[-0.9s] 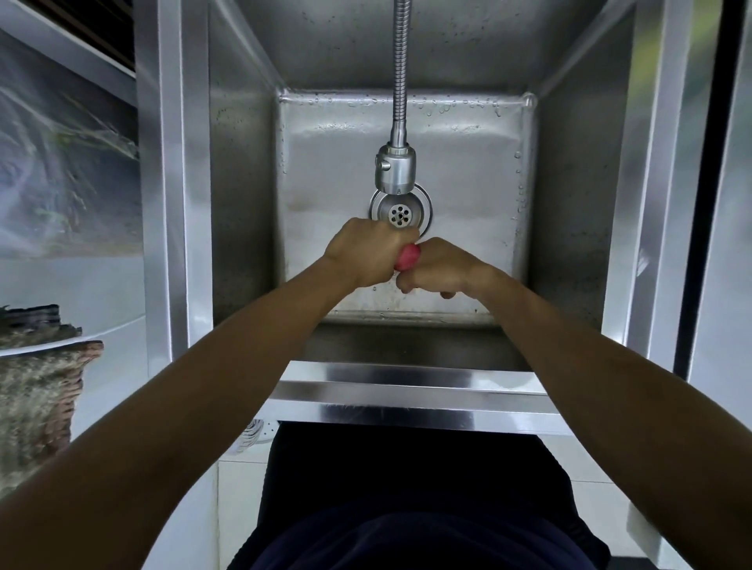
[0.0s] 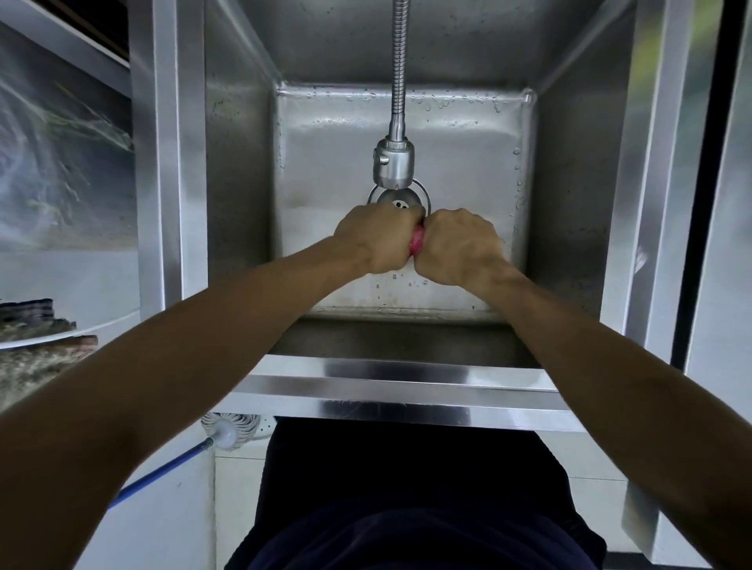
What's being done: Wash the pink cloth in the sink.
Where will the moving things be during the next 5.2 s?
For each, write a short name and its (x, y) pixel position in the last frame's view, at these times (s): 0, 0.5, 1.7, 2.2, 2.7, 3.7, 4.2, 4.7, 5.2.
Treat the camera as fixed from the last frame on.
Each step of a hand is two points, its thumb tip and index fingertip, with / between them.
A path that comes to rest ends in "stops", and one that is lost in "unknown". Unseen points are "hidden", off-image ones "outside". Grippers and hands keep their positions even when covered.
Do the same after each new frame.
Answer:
pink cloth: (416, 241) (411, 239) (413, 248) (414, 245) (410, 240) (403, 228) (404, 245) (414, 260) (549, 354)
left hand: (402, 240)/(411, 225) (392, 236)/(404, 219) (400, 247)/(404, 229) (408, 281)/(397, 251) (411, 238)/(404, 227) (397, 244)/(390, 215) (386, 224)/(379, 189) (398, 230)/(430, 219) (561, 329)/(623, 302)
right hand: (432, 247)/(430, 242) (419, 250)/(418, 250) (428, 262)/(425, 262) (412, 260)/(418, 236) (423, 252)/(417, 228) (396, 235)/(414, 212) (419, 218)/(421, 210) (465, 229)/(475, 188) (602, 369)/(624, 352)

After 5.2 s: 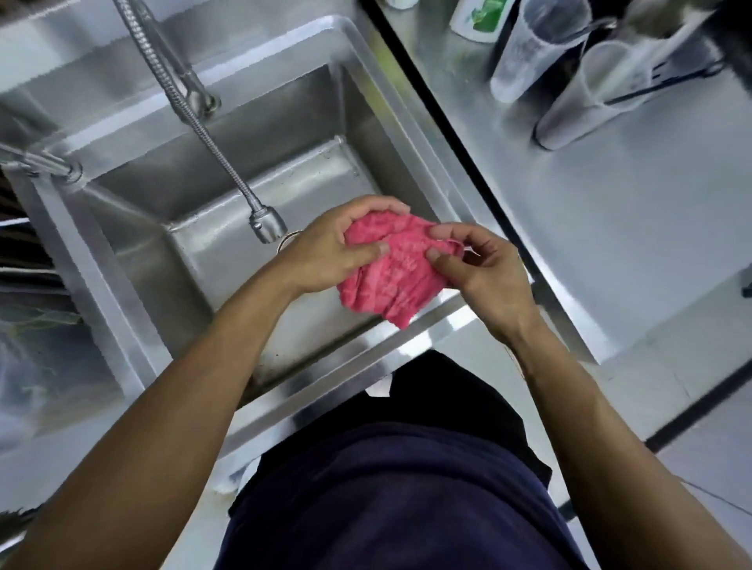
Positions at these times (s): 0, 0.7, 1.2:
pink cloth: (397, 264) (633, 262) (637, 256)
left hand: (390, 246)/(405, 212) (644, 241)/(657, 260) (616, 259)/(618, 241)
right hand: (430, 254)/(430, 237) (651, 284)/(659, 271) (661, 274)/(640, 266)

